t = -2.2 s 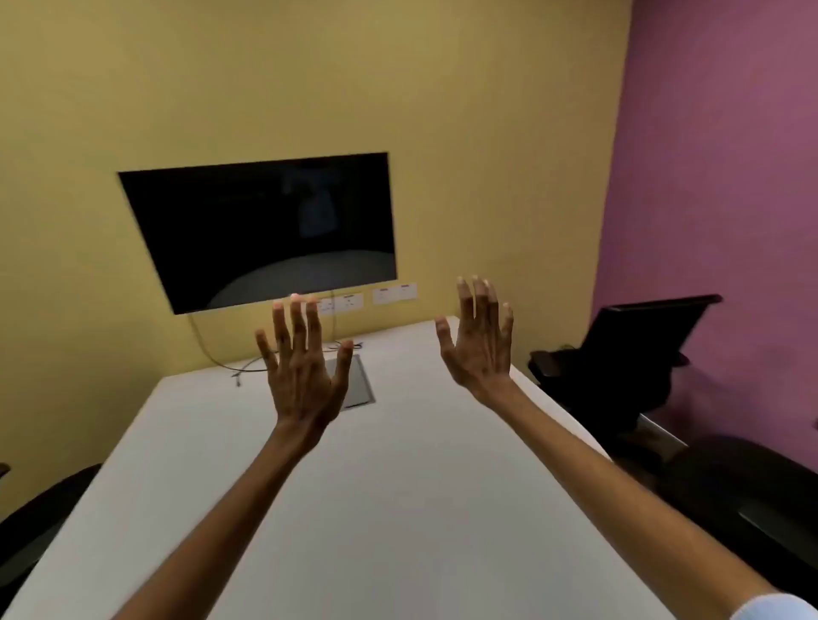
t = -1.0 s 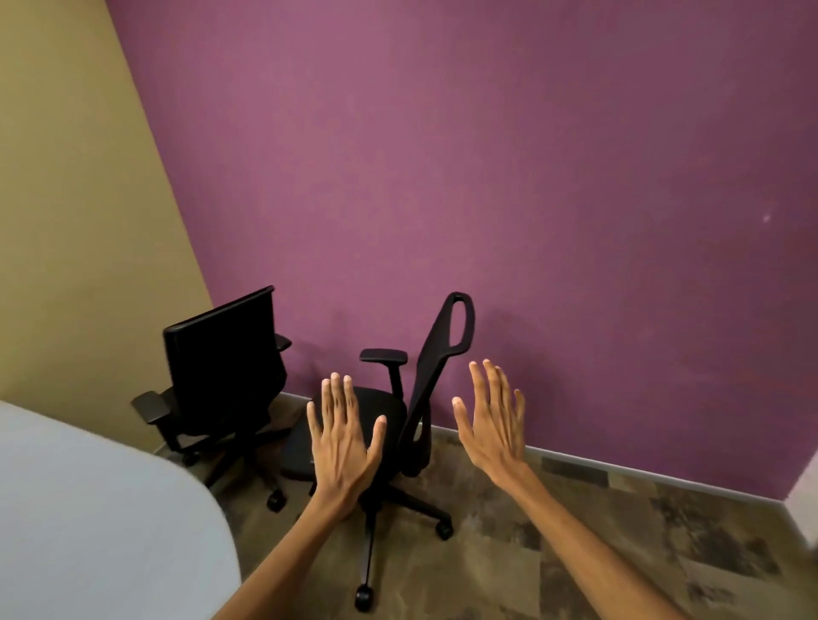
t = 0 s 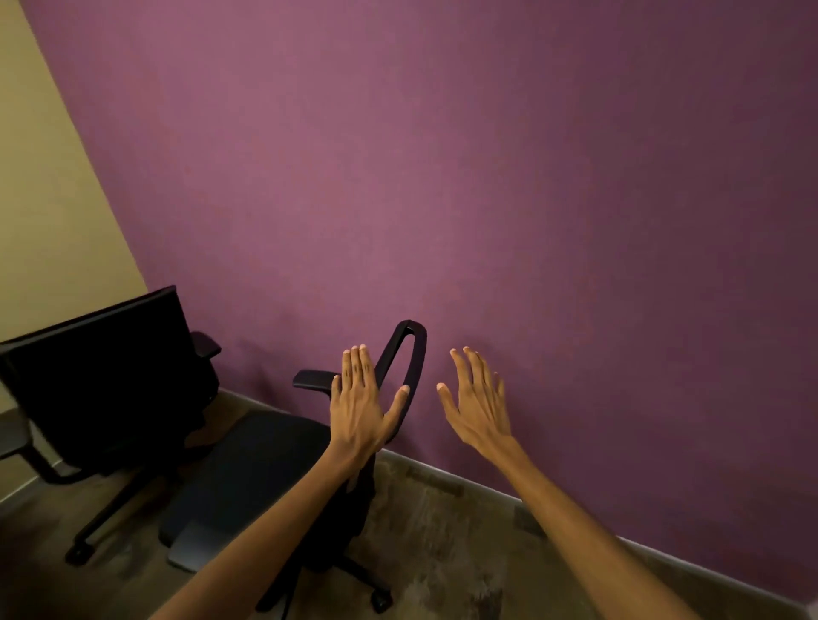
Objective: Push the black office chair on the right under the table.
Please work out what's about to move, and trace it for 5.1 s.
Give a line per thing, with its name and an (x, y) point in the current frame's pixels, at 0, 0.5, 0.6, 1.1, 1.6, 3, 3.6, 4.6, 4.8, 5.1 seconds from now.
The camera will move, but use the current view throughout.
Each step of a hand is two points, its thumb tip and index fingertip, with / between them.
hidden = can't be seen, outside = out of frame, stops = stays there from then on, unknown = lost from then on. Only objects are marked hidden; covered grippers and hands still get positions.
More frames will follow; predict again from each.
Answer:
black office chair: (313, 486) (332, 470) (335, 460) (346, 452) (347, 445) (193, 504) (124, 483) (73, 486) (59, 487) (48, 483)
left hand: (404, 385)/(359, 349) (428, 381)/(409, 392) (424, 387)/(406, 397) (431, 408)/(402, 421) (402, 417)/(394, 423) (260, 427)/(246, 443) (176, 419)/(167, 436) (112, 451)/(98, 478) (93, 458)/(84, 481) (71, 463)/(60, 489)
right hand: (443, 384)/(457, 352) (461, 377)/(437, 348) (455, 369)/(427, 341) (428, 371)/(433, 370) (422, 375)/(419, 367) (264, 388)/(252, 381) (160, 382)/(152, 379) (82, 415)/(74, 420) (64, 423)/(59, 423) (42, 430)/(41, 430)

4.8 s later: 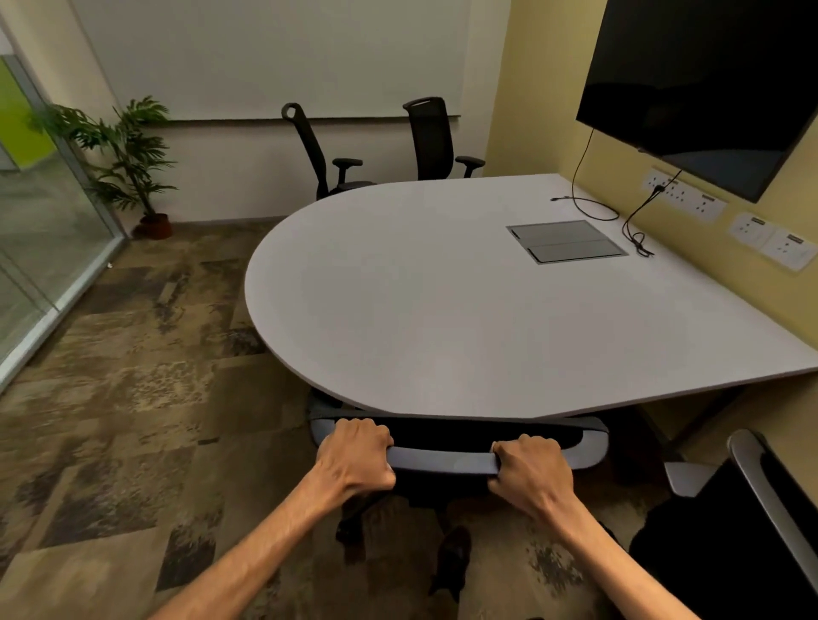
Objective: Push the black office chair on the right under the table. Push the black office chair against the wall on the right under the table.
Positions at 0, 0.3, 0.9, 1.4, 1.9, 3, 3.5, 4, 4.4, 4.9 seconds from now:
black office chair: (447, 460) (451, 454) (435, 445) (450, 429) stops
black office chair: (735, 543) (735, 543) (735, 543) (735, 543) (735, 543) outside outside outside outside outside
left hand: (376, 468)/(371, 457) (388, 449)/(381, 438) (384, 434)/(381, 424) (620, 512)/(596, 424) outside (796, 585)/(794, 577) outside (812, 604)/(793, 585) outside outside
right hand: (493, 472)/(505, 470) (497, 451)/(508, 453) (491, 444)/(504, 449) (686, 515)/(746, 508) outside outside outside outside outside outside

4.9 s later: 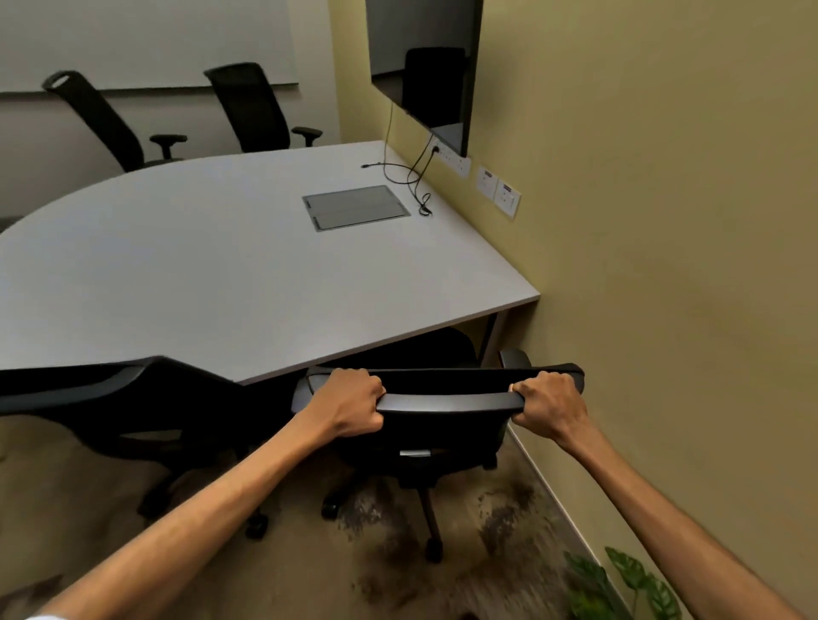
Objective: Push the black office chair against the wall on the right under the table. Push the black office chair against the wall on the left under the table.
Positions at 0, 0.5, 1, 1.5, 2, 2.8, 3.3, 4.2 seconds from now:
black office chair: (428, 422) (473, 360) (470, 328) (471, 312) (492, 318) (492, 318) hidden hidden
left hand: (370, 412)/(358, 405) (414, 355)/(406, 353) (419, 328)/(411, 329) (422, 309)/(418, 308) (431, 302)/(383, 281) outside outside outside
right hand: (522, 415)/(527, 407) (533, 333)/(537, 330) (522, 302)/(525, 299) (518, 280)/(521, 279) (464, 284)/(469, 264) (53, 382)/(60, 314) outside outside

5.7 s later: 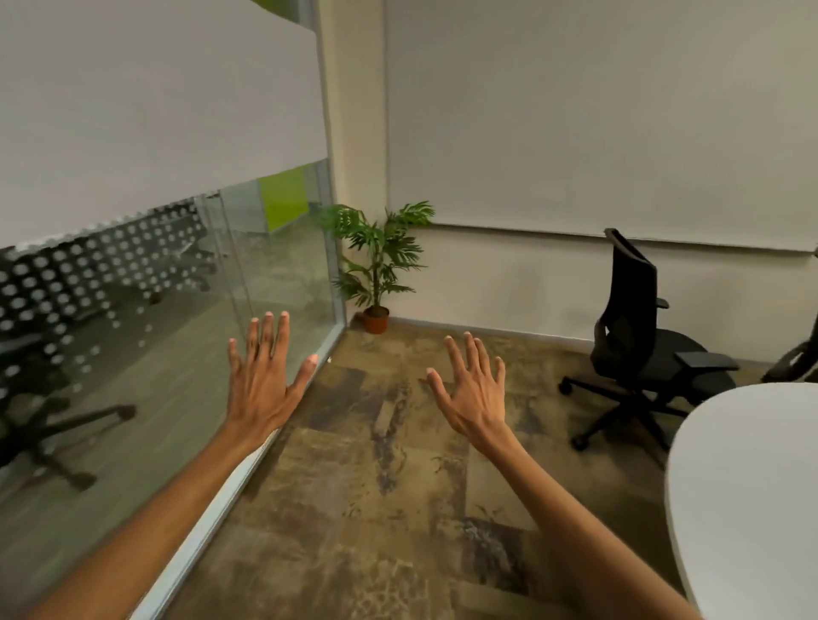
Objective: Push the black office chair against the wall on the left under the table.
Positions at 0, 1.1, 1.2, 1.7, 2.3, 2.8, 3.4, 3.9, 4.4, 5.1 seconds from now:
black office chair: (642, 339) (642, 339) (642, 339) (642, 339) (642, 339) (636, 327) (636, 330) (629, 324) (655, 322) (670, 321)
left hand: (310, 354)/(281, 313) (425, 229)/(419, 219) (435, 223)/(429, 214) (481, 209)/(483, 202) (556, 204)/(563, 196) (601, 227)/(616, 224) (612, 240)/(610, 235) (632, 237)/(627, 238) (664, 239)/(663, 243) (706, 253)/(705, 254)
right hand: (432, 367)/(453, 336) (482, 238)/(500, 232) (490, 235)/(509, 230) (524, 219)/(545, 218) (587, 217)/(609, 220) (615, 235)/(625, 246) (616, 249)/(616, 250) (613, 245)/(611, 244) (634, 244)/(633, 246) (662, 249)/(660, 250)

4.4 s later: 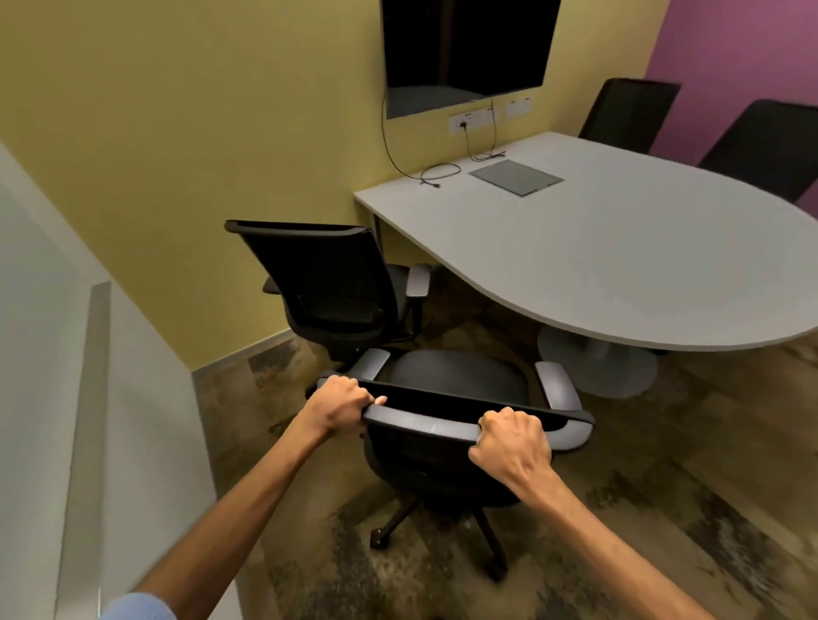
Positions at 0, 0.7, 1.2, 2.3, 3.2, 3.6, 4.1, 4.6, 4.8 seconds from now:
black office chair: (447, 441) (461, 426) (485, 390) (522, 357) (533, 353) (541, 347) (552, 350) (544, 343) (544, 343)
left hand: (376, 402)/(363, 411) (379, 340)/(370, 344) (415, 292)/(401, 301) (475, 253)/(460, 262) (486, 248)/(474, 259) (492, 246)/(483, 253) (503, 250)/(499, 257) (490, 251)/(490, 231) (442, 225)/(436, 199)
right hand: (486, 448)/(493, 450) (449, 394)/(454, 396) (460, 348)/(465, 351) (525, 294)/(526, 293) (535, 291)/(537, 293) (546, 288)/(546, 284) (563, 290)/(566, 289) (526, 278)/(549, 276) (461, 237)/(486, 228)

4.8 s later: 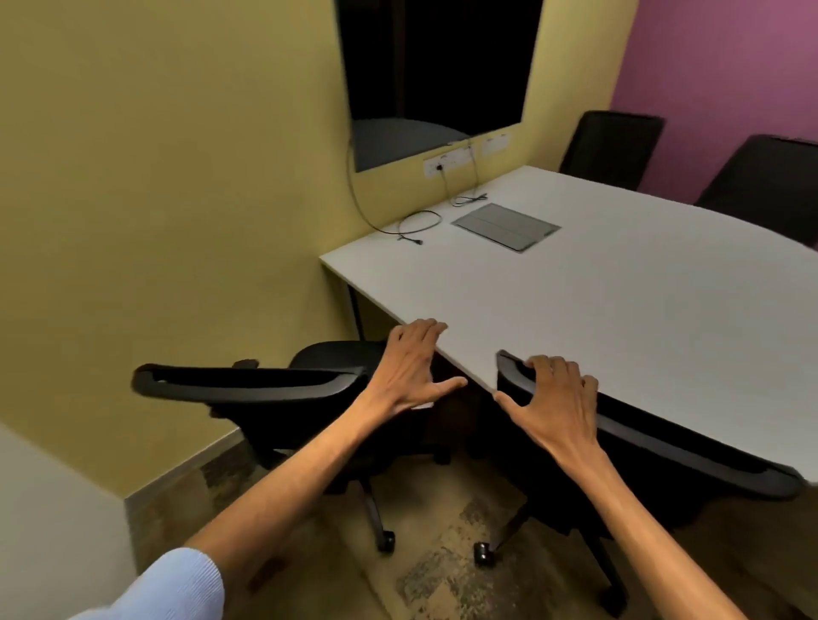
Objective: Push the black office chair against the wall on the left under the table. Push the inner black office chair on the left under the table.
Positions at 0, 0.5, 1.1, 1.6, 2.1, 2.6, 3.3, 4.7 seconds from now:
black office chair: (300, 415) (311, 420) (329, 421) (315, 394) (309, 364) (310, 328) (302, 311) (289, 262)
left hand: (464, 379)/(445, 328) (207, 413)/(188, 381) (217, 377)/(202, 388) (210, 338)/(198, 347) (226, 297)/(224, 300) (257, 264)/(263, 266) (274, 256)/(271, 262) (292, 249)/(303, 232)
right hand: (498, 396)/(530, 372) (244, 414)/(270, 381) (285, 400)/(294, 399) (262, 369)/(266, 372) (262, 325)/(258, 325) (272, 295)/(271, 295) (279, 289)/(279, 292) (306, 256)/(332, 251)

